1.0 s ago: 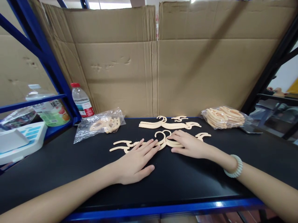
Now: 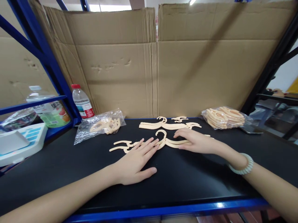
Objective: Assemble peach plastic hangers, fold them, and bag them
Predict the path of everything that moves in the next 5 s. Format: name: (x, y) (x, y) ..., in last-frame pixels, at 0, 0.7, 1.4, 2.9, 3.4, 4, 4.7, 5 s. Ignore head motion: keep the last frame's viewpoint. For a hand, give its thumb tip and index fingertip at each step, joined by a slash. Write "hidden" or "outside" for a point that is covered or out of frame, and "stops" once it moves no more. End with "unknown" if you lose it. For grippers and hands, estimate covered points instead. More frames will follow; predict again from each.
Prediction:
peach hanger end piece: (178, 118) (178, 118) (178, 118) (178, 118) (178, 118) (176, 118) (176, 112) (162, 129)
left hand: (155, 170)/(162, 146) (153, 164)/(160, 152) (154, 164)/(161, 150) (152, 166)/(161, 165) (153, 165)/(160, 166) (161, 163)/(161, 166) (161, 166)/(165, 165) (165, 154)/(166, 145)
right hand: (179, 147)/(174, 139) (211, 139)/(204, 137) (210, 138)/(209, 138) (199, 131)/(195, 133) (191, 125)/(186, 126) (174, 121)/(176, 120) (177, 112)/(175, 112) (169, 126)/(171, 124)

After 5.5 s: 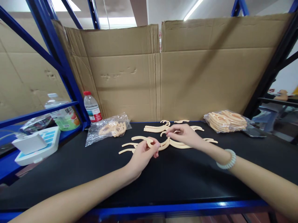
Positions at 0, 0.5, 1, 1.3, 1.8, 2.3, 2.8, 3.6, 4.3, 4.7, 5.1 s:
peach plastic hanger: (166, 129) (165, 128) (174, 121) (179, 123) (180, 129) (178, 131) (177, 133) (174, 132) (173, 126) (177, 121) (171, 138)
peach hanger end piece: (146, 141) (136, 126) (130, 131) (131, 133) (136, 136) (136, 136) (134, 137) (132, 138) (131, 137) (137, 129) (128, 149)
left hand: (162, 143)/(159, 146) (151, 132)/(148, 132) (144, 132)/(141, 133) (144, 135)/(142, 136) (147, 140)/(144, 141) (147, 142)/(143, 143) (145, 144)/(139, 144) (144, 146)/(138, 143) (145, 139)/(140, 139) (157, 156)/(156, 159) (153, 156)/(158, 150)
right hand: (169, 135)/(167, 136) (176, 132)/(177, 133) (185, 126)/(183, 125) (187, 130)/(185, 130) (187, 133)/(184, 132) (187, 134)/(183, 133) (187, 136)/(182, 134) (185, 138)/(180, 136) (183, 137)/(180, 134) (184, 134)/(182, 132) (181, 145)/(181, 146)

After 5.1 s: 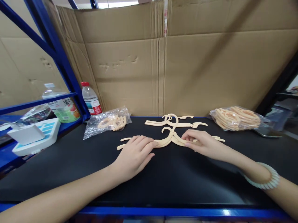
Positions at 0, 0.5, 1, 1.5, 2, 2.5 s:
peach plastic hanger: (173, 134) (173, 142) (173, 141) (173, 138) stops
peach hanger end piece: (125, 146) (125, 144) (126, 144) (131, 138) stops
left hand: (153, 153)/(159, 148) (149, 151)/(154, 153) (147, 151)/(156, 150) (157, 160)/(158, 141) (156, 157)/(156, 138) (155, 156)/(156, 139)
right hand: (185, 143)/(184, 144) (187, 148)/(187, 151) (188, 146)/(183, 143) (182, 147)/(180, 134) stops

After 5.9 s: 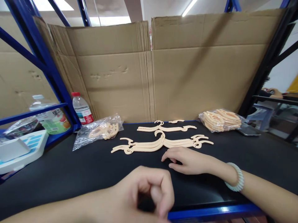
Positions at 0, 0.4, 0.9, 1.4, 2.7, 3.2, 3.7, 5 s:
peach hanger end piece: (174, 122) (174, 122) (174, 122) (174, 122) (174, 122) (174, 122) (171, 122) (138, 149)
left hand: outside/(158, 217) (168, 170)/(159, 186) (166, 165)/(155, 181) (167, 164)/(155, 177) (166, 178)/(159, 173) (163, 177)/(156, 172) (163, 179)/(156, 173) (152, 147)/(151, 150)
right hand: (172, 166)/(163, 163) (174, 165)/(164, 164) (172, 165)/(163, 164) (173, 165)/(164, 166) (169, 162)/(164, 166) (173, 124)/(169, 125) (170, 123)/(170, 122) (148, 150)/(153, 148)

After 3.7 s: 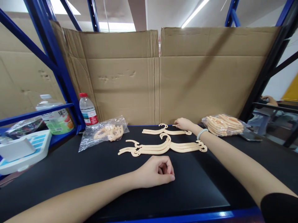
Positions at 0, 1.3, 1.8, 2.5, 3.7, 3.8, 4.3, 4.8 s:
peach plastic hanger: (164, 131) (164, 131) (164, 131) (166, 129) (177, 135) (177, 136) (176, 138) (175, 139)
peach hanger end piece: (176, 125) (152, 150) (135, 142) (130, 139) (134, 144) stops
left hand: (176, 180)/(168, 175) (166, 148)/(163, 152) (152, 145)/(148, 146) (144, 142)/(142, 143) (144, 148)/(143, 148) (144, 148)/(142, 148) (142, 148)/(139, 146) (142, 149)/(137, 148)
right hand: (175, 126)/(175, 125) (162, 151)/(165, 149) (179, 134)/(177, 135) (180, 131)/(179, 131) (185, 140)/(182, 141) (184, 140)/(182, 141) (184, 141)/(181, 142) (183, 143)/(180, 143)

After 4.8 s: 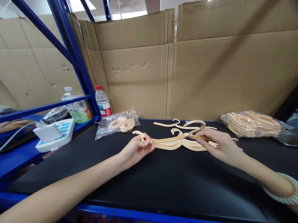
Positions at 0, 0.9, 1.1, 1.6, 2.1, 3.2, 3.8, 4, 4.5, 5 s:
peach plastic hanger: (182, 141) (182, 141) (182, 141) (182, 141) (182, 141) (181, 133) stops
peach plastic hanger: (182, 144) (182, 144) (182, 144) (182, 144) (182, 144) (182, 137) stops
peach plastic hanger: (189, 135) (184, 134) (184, 130) (190, 121) (183, 142) stops
peach hanger end piece: (141, 142) (141, 142) (141, 142) (141, 142) (141, 142) (144, 138) (144, 136) stops
peach hanger end piece: (142, 136) (139, 136) (138, 135) (143, 131) (141, 151) (144, 140) (143, 139) stops
left hand: (152, 142)/(147, 141) (150, 144)/(143, 141) (151, 141)/(143, 140) (164, 162)/(166, 162) (164, 174)/(171, 171) (164, 171)/(172, 156) unknown
right hand: (199, 140)/(195, 140) (197, 143)/(192, 144) (197, 142)/(193, 142) (199, 135)/(197, 134) (197, 151)/(199, 153) (193, 147)/(187, 135) (193, 146)/(187, 134) (191, 145)/(187, 135) (192, 148)/(183, 139) (192, 149)/(188, 148)

